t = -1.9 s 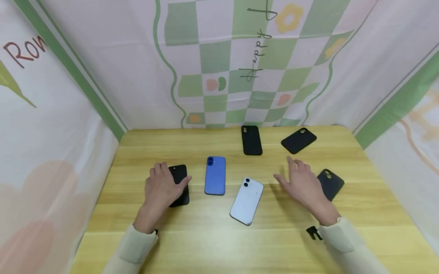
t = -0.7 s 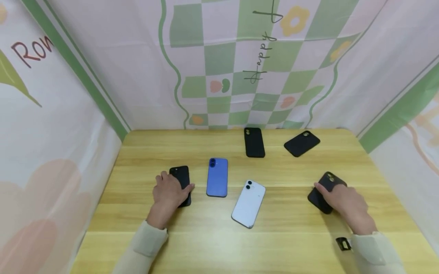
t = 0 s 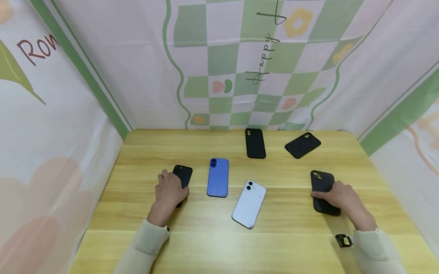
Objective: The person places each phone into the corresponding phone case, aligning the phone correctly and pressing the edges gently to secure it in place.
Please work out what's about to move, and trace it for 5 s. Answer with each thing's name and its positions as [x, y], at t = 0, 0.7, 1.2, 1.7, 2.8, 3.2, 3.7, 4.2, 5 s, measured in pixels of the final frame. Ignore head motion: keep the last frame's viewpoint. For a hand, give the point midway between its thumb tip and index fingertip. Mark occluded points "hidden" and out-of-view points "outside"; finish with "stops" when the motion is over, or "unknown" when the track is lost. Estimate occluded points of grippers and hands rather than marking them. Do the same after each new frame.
dark gray phone: [180, 186] [181, 185] [181, 186] [182, 184] [208, 179] [216, 180] [225, 182] [227, 187] [229, 190]
black phone case with square camera cutout: [325, 193] [324, 189] [323, 186] [322, 184] [294, 166] [276, 159] [246, 162] [232, 169] [227, 173]
left hand: [188, 184] [189, 183] [189, 181] [193, 177] [215, 166] [223, 166] [230, 166] [229, 161] [232, 163]
right hand: [333, 193] [334, 190] [335, 182] [330, 182] [301, 163] [283, 160] [254, 160] [239, 164] [237, 167]

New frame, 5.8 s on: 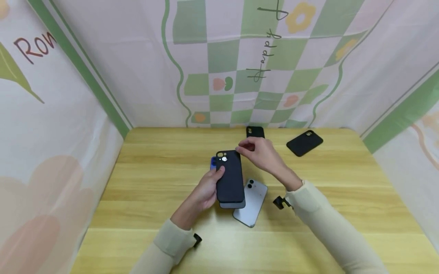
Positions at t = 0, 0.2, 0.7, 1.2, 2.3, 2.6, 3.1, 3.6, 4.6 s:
right hand: [246, 149] [239, 151] [238, 155] [238, 156] [239, 158] [241, 160] [242, 160] stops

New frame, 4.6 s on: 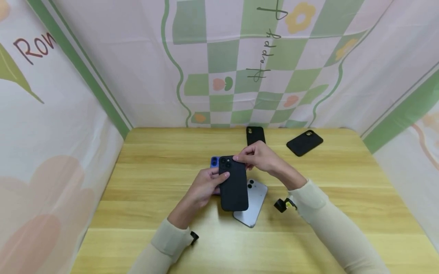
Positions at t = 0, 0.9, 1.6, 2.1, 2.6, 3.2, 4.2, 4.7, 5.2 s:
dark gray phone: [233, 183] [223, 170] [224, 168] [227, 180] [230, 189] [226, 179] [226, 174] stops
black phone case with square camera cutout: [233, 183] [223, 170] [224, 168] [227, 180] [230, 189] [226, 179] [226, 174] stops
left hand: [239, 172] [227, 160] [227, 158] [225, 164] [231, 175] [224, 166] [223, 160] stops
right hand: [245, 161] [239, 168] [242, 172] [244, 181] [247, 189] [249, 178] [256, 173] stops

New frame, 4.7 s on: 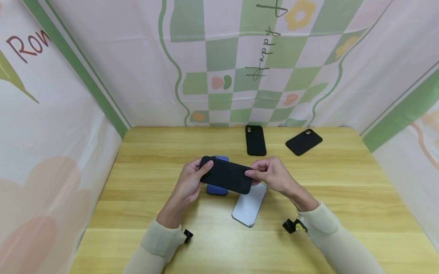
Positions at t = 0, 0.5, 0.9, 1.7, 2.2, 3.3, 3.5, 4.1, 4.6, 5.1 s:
dark gray phone: [226, 175] [226, 175] [228, 178] [229, 176] [225, 170] [227, 170] [226, 170] [225, 161] [220, 159] [218, 168]
black phone case with square camera cutout: [226, 175] [226, 175] [228, 178] [229, 176] [225, 170] [227, 170] [226, 170] [225, 161] [220, 159] [218, 168]
right hand: [256, 175] [256, 174] [258, 175] [257, 166] [254, 173] [261, 174] [257, 174] [253, 169] [246, 170] [243, 171]

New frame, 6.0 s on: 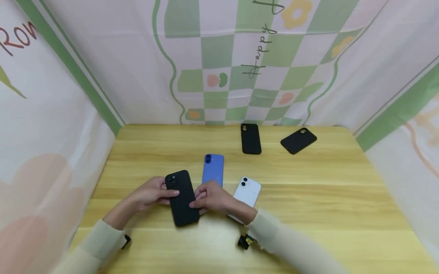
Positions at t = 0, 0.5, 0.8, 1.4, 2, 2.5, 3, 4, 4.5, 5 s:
dark gray phone: [182, 198] [174, 205] stops
black phone case with square camera cutout: [182, 198] [174, 205] stops
left hand: [189, 192] [183, 197] [184, 196] [180, 199] [179, 199] [177, 184] [191, 169] [224, 171] stops
right hand: [200, 206] [193, 215] [194, 215] [195, 214] [195, 214] [201, 211] [242, 162] [261, 143] stops

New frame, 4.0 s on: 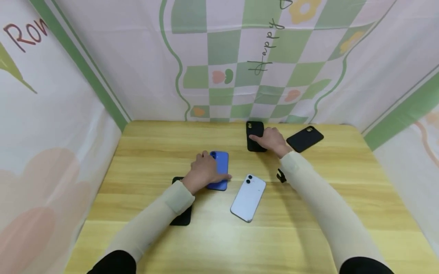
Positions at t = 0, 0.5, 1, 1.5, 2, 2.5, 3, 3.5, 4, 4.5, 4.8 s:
blue phone: [218, 170] [219, 170] [220, 169] [221, 169] [222, 169] [223, 168] [222, 165] [220, 159] [221, 160] [224, 164] [225, 165]
black phone case with vertical camera cutout: [256, 136] [255, 137] [255, 138] [254, 138] [254, 138] [253, 137] [251, 138] [254, 139] [255, 138] [244, 141] [237, 145]
left hand: [229, 169] [230, 172] [228, 171] [228, 169] [228, 170] [232, 168] [232, 161] [230, 153] [231, 152] [234, 155] [232, 150]
right hand: [267, 141] [265, 140] [265, 142] [266, 139] [266, 137] [265, 139] [261, 138] [267, 136] [263, 137] [251, 138] [244, 141]

